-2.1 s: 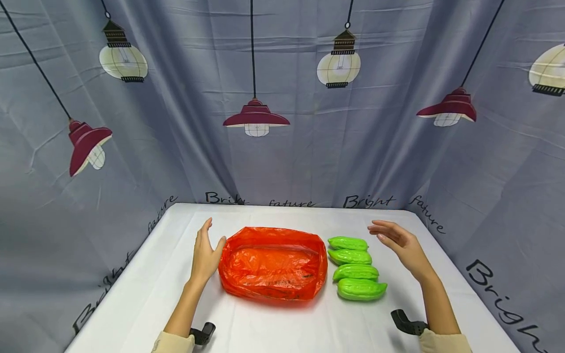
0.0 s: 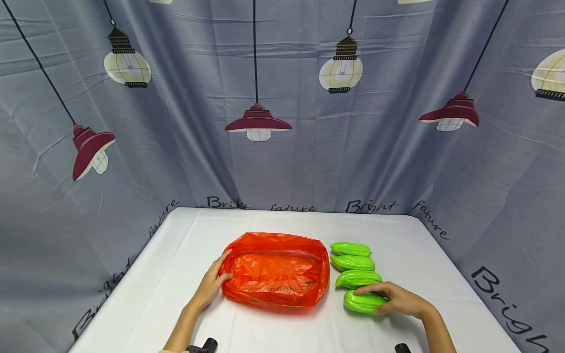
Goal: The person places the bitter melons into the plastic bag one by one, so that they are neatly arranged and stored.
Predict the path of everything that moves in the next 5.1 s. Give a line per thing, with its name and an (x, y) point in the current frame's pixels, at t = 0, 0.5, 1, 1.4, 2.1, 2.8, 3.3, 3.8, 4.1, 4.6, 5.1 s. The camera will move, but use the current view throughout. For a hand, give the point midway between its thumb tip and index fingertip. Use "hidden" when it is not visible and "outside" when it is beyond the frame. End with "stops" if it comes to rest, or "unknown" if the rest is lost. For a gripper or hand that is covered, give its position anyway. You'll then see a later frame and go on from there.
green bitter melon: (366, 303) (366, 303) (368, 302) (370, 303) (357, 293) (340, 250) (316, 245) (288, 245) (270, 250) (254, 258) (247, 265)
right hand: (372, 305) (373, 305) (369, 302) (369, 303) (360, 287) (344, 241) (321, 237) (293, 237) (275, 241) (258, 249) (250, 257)

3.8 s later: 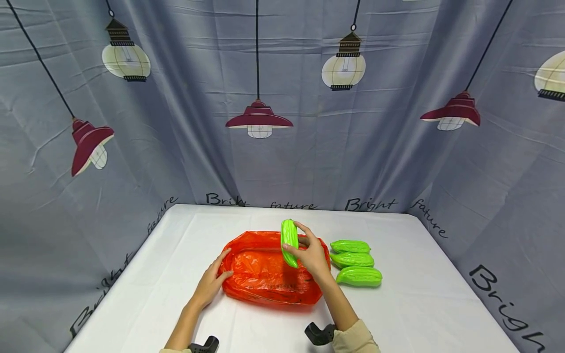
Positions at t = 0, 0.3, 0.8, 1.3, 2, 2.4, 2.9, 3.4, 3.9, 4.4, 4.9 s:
green bitter melon: (290, 243) (271, 247) (255, 256) (247, 262) (242, 265) stops
right hand: (294, 235) (277, 238) (259, 247) (251, 254) (246, 257) (244, 257) (243, 258) (247, 256) (252, 250) (262, 240) (292, 232)

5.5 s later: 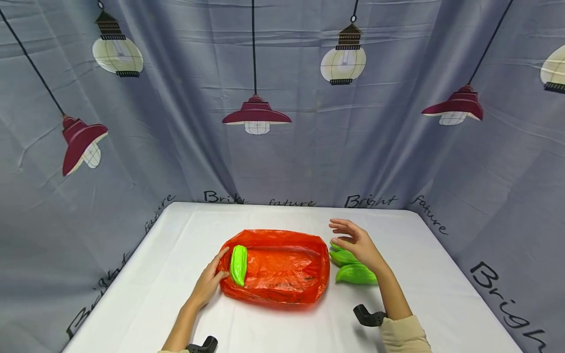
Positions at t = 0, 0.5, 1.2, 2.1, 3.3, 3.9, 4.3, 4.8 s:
right hand: (338, 232) (357, 246) (364, 260) (363, 271) (367, 282) (363, 281) stops

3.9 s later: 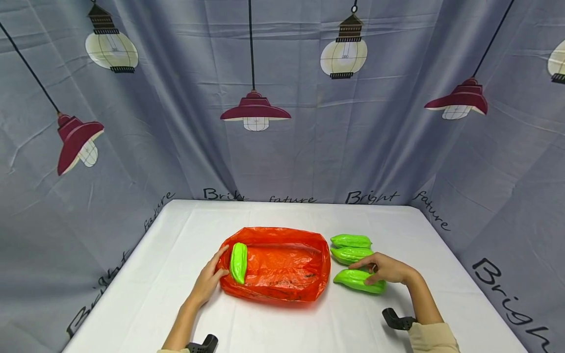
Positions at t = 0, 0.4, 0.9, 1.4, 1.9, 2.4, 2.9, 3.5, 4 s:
green bitter melon: (360, 280) (360, 281) (360, 281) (360, 283) (358, 277) (354, 260) (345, 245) (320, 237) (297, 239)
right hand: (365, 279) (363, 277) (363, 277) (362, 277) (362, 269) (360, 254) (354, 238) (331, 230) (305, 232)

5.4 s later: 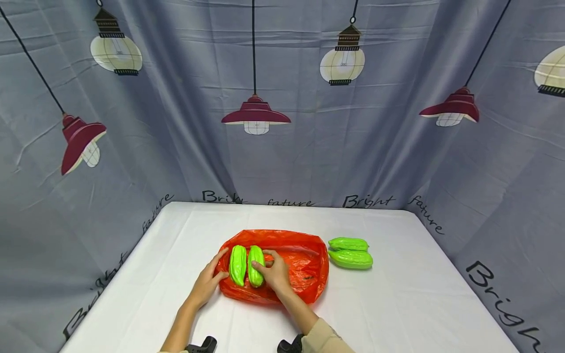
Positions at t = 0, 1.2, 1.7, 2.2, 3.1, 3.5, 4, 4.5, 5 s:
right hand: (262, 259) (259, 260) (261, 261) (261, 263) (288, 252) (318, 239) (352, 232) (356, 246) (356, 254)

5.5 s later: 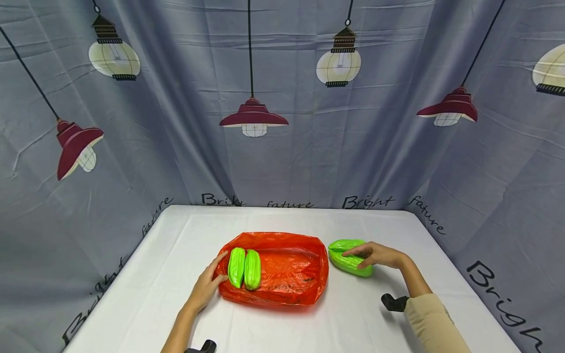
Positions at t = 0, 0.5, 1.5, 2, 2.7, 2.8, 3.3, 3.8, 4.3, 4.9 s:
green bitter melon: (350, 263) (351, 265) (344, 258) (334, 240) (305, 235) (300, 236) (280, 249) (272, 261) (270, 270) (268, 271)
right hand: (356, 262) (355, 264) (353, 260) (344, 245) (313, 239) (307, 241) (286, 253) (277, 263) (273, 270) (273, 270)

